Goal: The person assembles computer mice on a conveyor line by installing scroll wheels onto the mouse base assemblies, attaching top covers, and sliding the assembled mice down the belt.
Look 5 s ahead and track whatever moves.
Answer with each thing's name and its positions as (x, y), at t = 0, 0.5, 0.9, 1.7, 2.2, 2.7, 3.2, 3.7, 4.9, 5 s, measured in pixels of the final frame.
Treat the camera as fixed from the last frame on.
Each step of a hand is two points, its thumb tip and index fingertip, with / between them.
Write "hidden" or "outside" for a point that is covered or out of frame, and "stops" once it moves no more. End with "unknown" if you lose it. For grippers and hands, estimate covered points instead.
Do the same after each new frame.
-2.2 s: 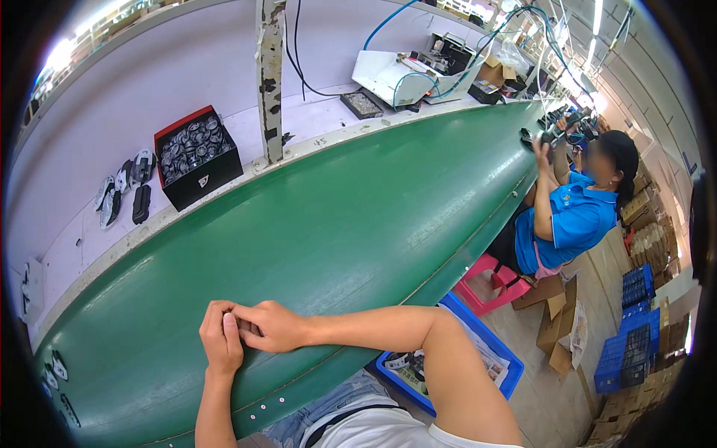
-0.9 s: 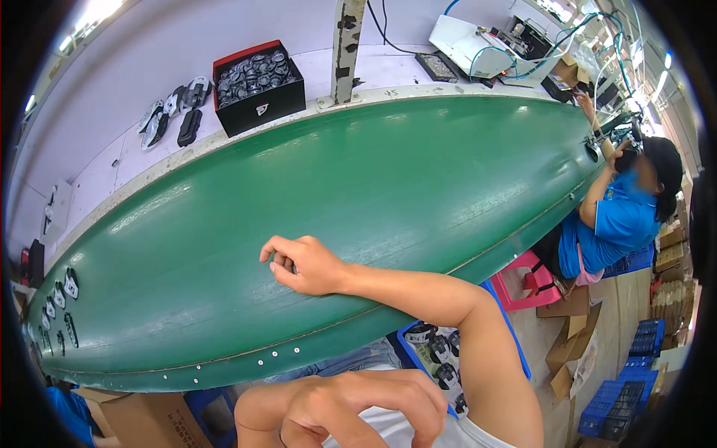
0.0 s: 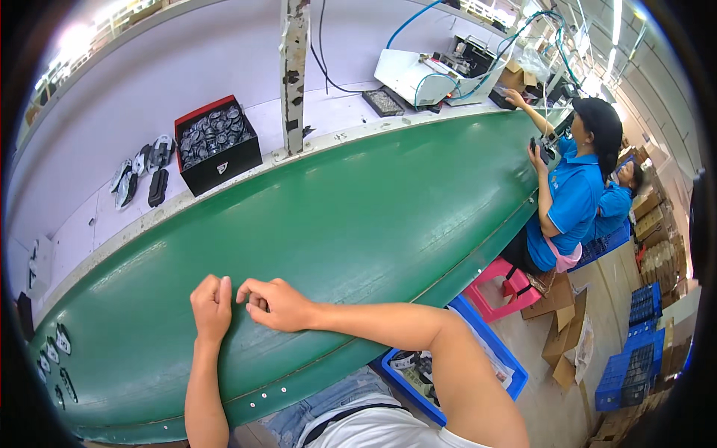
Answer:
left hand: (224, 278)/(217, 297) (244, 288)/(244, 285) (243, 288)/(244, 284) (254, 288)/(251, 285) (248, 286)/(251, 288) (252, 291)/(254, 294) (246, 300)/(242, 304) (248, 290)/(246, 292) (259, 293)/(255, 296) (262, 294)/(258, 297)
right hand: (250, 309)/(243, 300) (257, 303)/(248, 293) (257, 302)/(248, 291) (264, 289)/(259, 279) (258, 290)/(256, 283) (260, 295)/(261, 291) (252, 304)/(259, 298) (255, 293)/(258, 288) (264, 302)/(263, 297) (264, 301)/(263, 295)

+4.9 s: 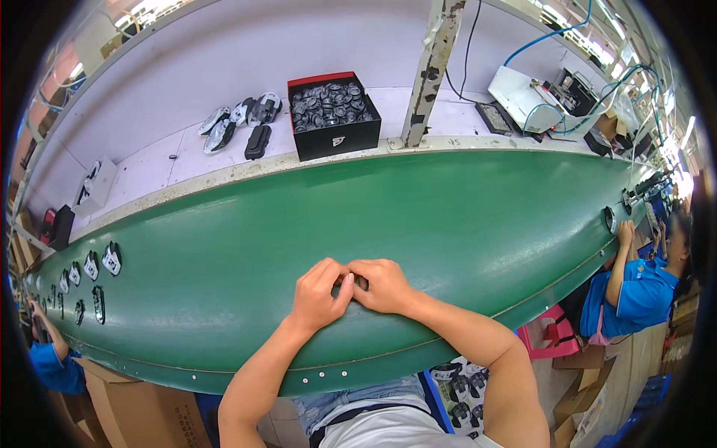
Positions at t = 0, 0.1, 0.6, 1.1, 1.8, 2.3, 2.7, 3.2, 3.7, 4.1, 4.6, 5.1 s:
left hand: (350, 273)/(345, 275) (352, 274)/(347, 276) (349, 272)/(342, 279) (328, 250)/(332, 274) (325, 247)/(332, 268) (348, 247)/(350, 268) (359, 255)/(351, 271) (364, 258)/(354, 270) (365, 258)/(356, 271) (366, 268)/(354, 272) (361, 263)/(353, 270) (367, 261)/(360, 269)
right hand: (348, 282)/(348, 277) (349, 281)/(349, 276) (344, 293)/(348, 285) (340, 291)/(341, 282) (370, 315)/(372, 307) (375, 309)/(384, 298) (376, 307)/(385, 297) (376, 308)/(385, 296) (378, 307)/(386, 295) (373, 307)/(381, 297) (360, 307)/(374, 297) (359, 303)/(382, 299)

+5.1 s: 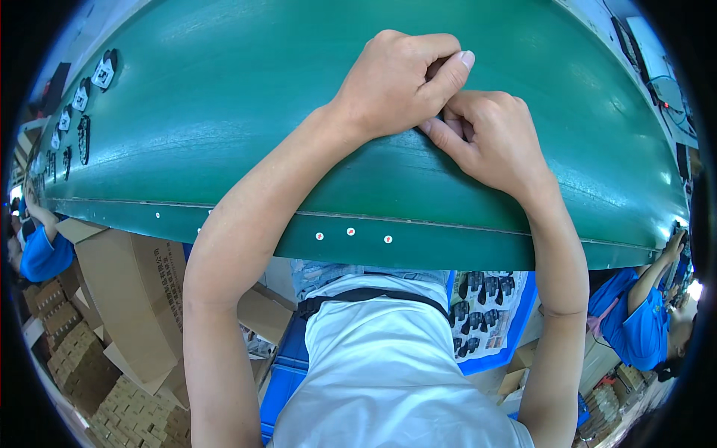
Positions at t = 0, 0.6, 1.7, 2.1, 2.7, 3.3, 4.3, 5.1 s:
small thin white strip: hidden hidden hidden hidden (420, 265) (427, 222) (431, 128) (429, 152)
left hand: (469, 62)/(446, 73) (498, 68)/(469, 62) (401, 250)/(410, 249) (398, 254)/(408, 272) (413, 266)/(423, 279) (416, 238)/(403, 247) (428, 141)/(423, 134) (421, 160)/(434, 157)
right hand: (424, 126)/(462, 135) (440, 93)/(460, 105) (387, 111)/(416, 120) (400, 102)/(423, 121) (411, 105)/(433, 121) (415, 172)/(417, 193) (439, 99)/(457, 158) (459, 105)/(476, 169)

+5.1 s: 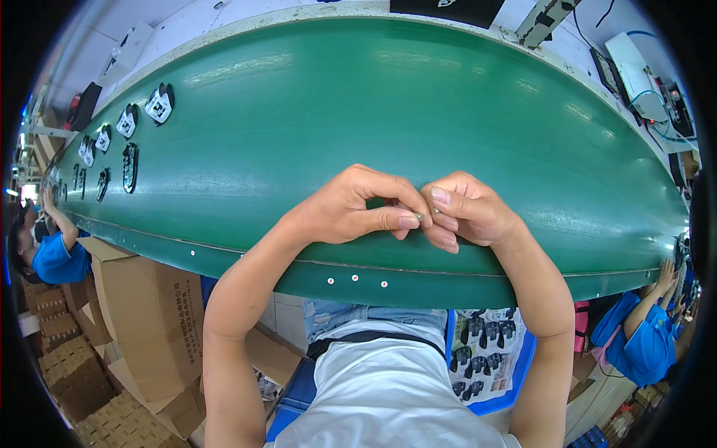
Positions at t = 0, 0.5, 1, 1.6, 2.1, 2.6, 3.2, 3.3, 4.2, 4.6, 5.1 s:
small thin white strip: (419, 217) (419, 214) (417, 209) hidden hidden (415, 194) (406, 209) hidden hidden hidden hidden
left hand: (413, 223)/(423, 221) (412, 220)/(416, 223) (411, 219)/(401, 224) (411, 203)/(404, 205) (407, 211)/(401, 217) (412, 202)/(404, 206) (418, 221)/(422, 215) (420, 218)/(423, 215) (421, 209)/(393, 227) (423, 205)/(401, 218) (428, 198)/(403, 208)
right hand: (436, 186)/(453, 227) (429, 189)/(450, 232) (423, 188)/(436, 230) (414, 178)/(421, 217) (428, 185)/(434, 226) (424, 185)/(430, 221) (412, 194)/(428, 235) (417, 192)/(433, 235) (452, 176)/(474, 220) (418, 179)/(428, 221) (432, 166)/(442, 204)

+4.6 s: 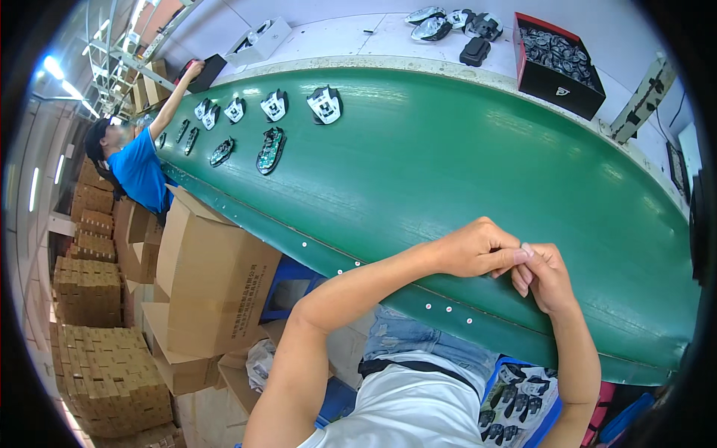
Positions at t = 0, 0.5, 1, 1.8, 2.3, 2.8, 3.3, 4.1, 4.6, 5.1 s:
small thin white strip: hidden hidden (519, 247) (515, 246) (515, 245) (509, 233) (512, 238) (511, 255) (508, 243) hidden
left hand: (524, 262)/(504, 270) (527, 259)/(507, 262) (516, 255)/(502, 255) (515, 231)/(508, 248) (516, 231)/(510, 243) (508, 212)/(502, 233) (513, 216)/(503, 237) (518, 234)/(504, 253) (508, 224)/(499, 236) (436, 346)/(437, 358)
right hand: (525, 243)/(521, 278) (535, 235)/(533, 267) (527, 236)/(520, 256) (523, 250)/(516, 266) (520, 252)/(513, 268) (518, 254)/(509, 267) unknown

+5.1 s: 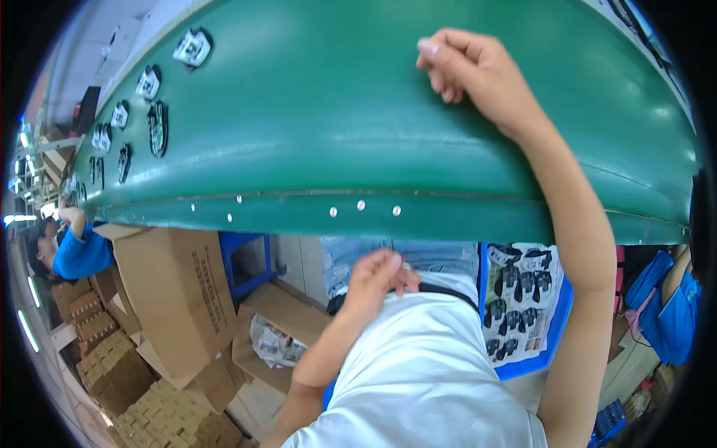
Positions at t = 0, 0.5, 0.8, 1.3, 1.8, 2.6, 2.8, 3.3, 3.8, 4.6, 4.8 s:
white and black mouse top cover: (193, 48) (193, 48) (193, 48) (193, 48) (193, 48) (211, 38) (232, 46) (211, 43) stops
mouse base with green circuit board: (158, 129) (158, 129) (158, 129) (158, 129) (158, 129) (158, 129) (158, 129) (192, 119) (415, 68) (423, 62) (414, 61)
left hand: (396, 256)/(404, 268) (391, 235)/(407, 241) (383, 243)/(396, 237) (375, 247)/(389, 273) (377, 219)/(388, 228) (248, 19)/(207, 24) (273, 36)/(251, 21) (222, 111)/(197, 101) (440, 64)/(406, 29) (446, 104)/(431, 29) (441, 116)/(422, 24)
right hand: (421, 46)/(424, 72) (421, 58)/(420, 73) (422, 59)/(421, 70) (428, 62)/(429, 75) (438, 50)/(435, 63) (439, 79)/(444, 84) (443, 80)/(447, 85) (439, 72)/(442, 75) outside outside outside

